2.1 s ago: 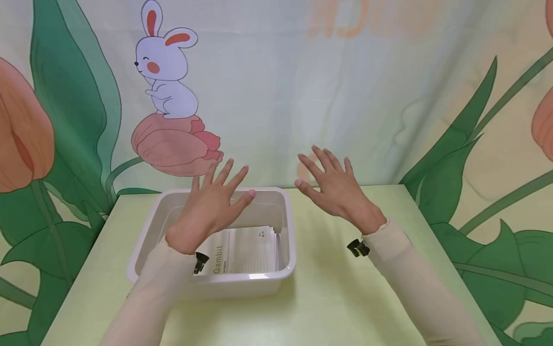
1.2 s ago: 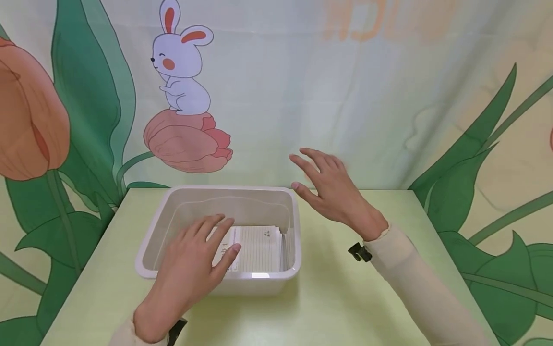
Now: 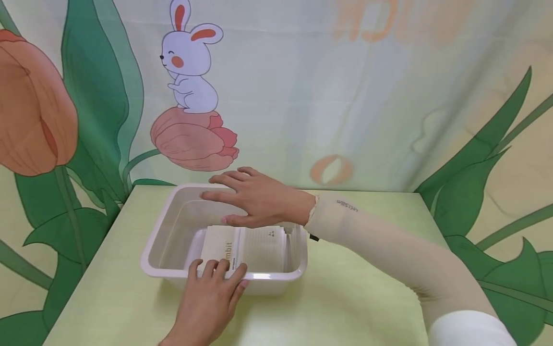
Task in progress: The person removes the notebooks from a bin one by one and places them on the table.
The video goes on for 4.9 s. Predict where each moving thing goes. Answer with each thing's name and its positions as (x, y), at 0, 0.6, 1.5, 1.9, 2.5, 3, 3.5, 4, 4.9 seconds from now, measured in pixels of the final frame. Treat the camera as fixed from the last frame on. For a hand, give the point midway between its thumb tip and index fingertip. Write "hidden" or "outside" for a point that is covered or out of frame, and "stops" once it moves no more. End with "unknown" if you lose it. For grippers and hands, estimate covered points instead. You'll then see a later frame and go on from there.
cream Gambit notebook: (245, 249) (245, 249) (245, 261) (245, 262) (248, 258) (247, 259) (247, 255) (247, 251) (240, 224)
right hand: (214, 204) (200, 230) (212, 254) (215, 253) (212, 251) (214, 254) (213, 251) (213, 250) (212, 197)

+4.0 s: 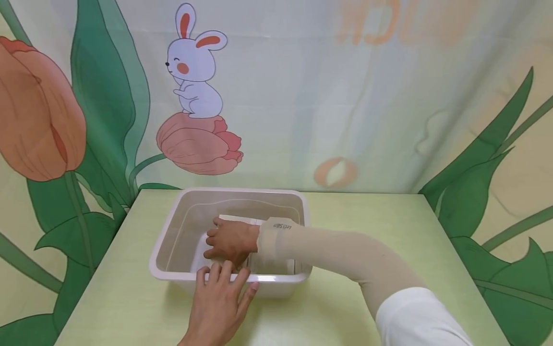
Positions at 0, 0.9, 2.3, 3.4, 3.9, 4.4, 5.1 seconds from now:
cream Gambit notebook: (251, 254) (248, 228) (377, 218) (341, 224) (337, 224) (336, 214) (336, 214)
right hand: (218, 253) (217, 200) (350, 183) (314, 193) (312, 192) (315, 183) (290, 179)

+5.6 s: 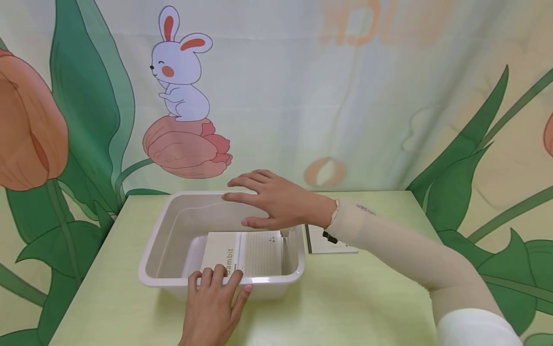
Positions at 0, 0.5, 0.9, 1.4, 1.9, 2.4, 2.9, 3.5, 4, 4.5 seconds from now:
cream Gambit notebook: (242, 255) (242, 255) (242, 255) (242, 255) (244, 260) (243, 261) (243, 260) (240, 249) (236, 230) (251, 196)
right hand: (233, 206) (205, 228) (207, 248) (210, 260) (211, 258) (210, 260) (210, 259) (209, 243) (206, 208) (228, 165)

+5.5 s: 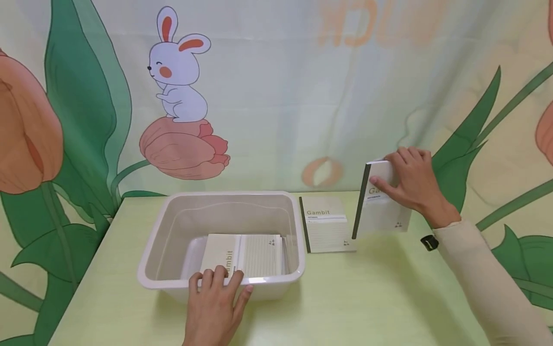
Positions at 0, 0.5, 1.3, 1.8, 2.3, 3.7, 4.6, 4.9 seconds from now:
cream Gambit notebook: (384, 202) (394, 222) (378, 217) (375, 220) stops
right hand: (361, 171) (362, 191) (344, 185) (339, 181) (338, 171) (224, 206) (199, 248) (207, 257)

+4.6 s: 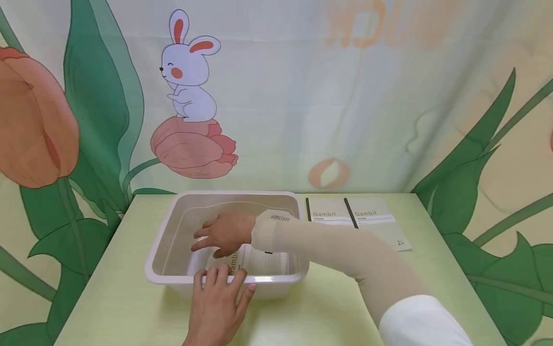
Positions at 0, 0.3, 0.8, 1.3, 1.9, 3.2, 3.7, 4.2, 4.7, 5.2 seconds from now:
cream Gambit notebook: (248, 259) (248, 259) (247, 264) (247, 264) (245, 258) (240, 238) (246, 217) (280, 179) (346, 173) (395, 219)
right hand: (206, 245) (213, 255) (219, 259) (218, 259) (217, 259) (211, 223) (216, 188) (263, 151) (336, 145) (381, 188)

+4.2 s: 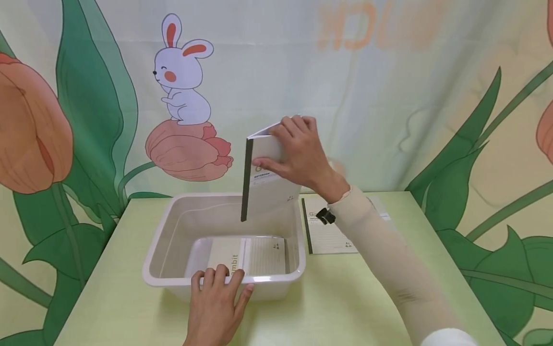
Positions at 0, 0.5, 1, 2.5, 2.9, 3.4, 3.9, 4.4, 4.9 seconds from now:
cream Gambit notebook: (272, 177) (337, 170) (387, 215) (346, 288) stops
right hand: (257, 152) (329, 144) (374, 185) (314, 243) (314, 241) (318, 205) (287, 189) (232, 204) (215, 230)

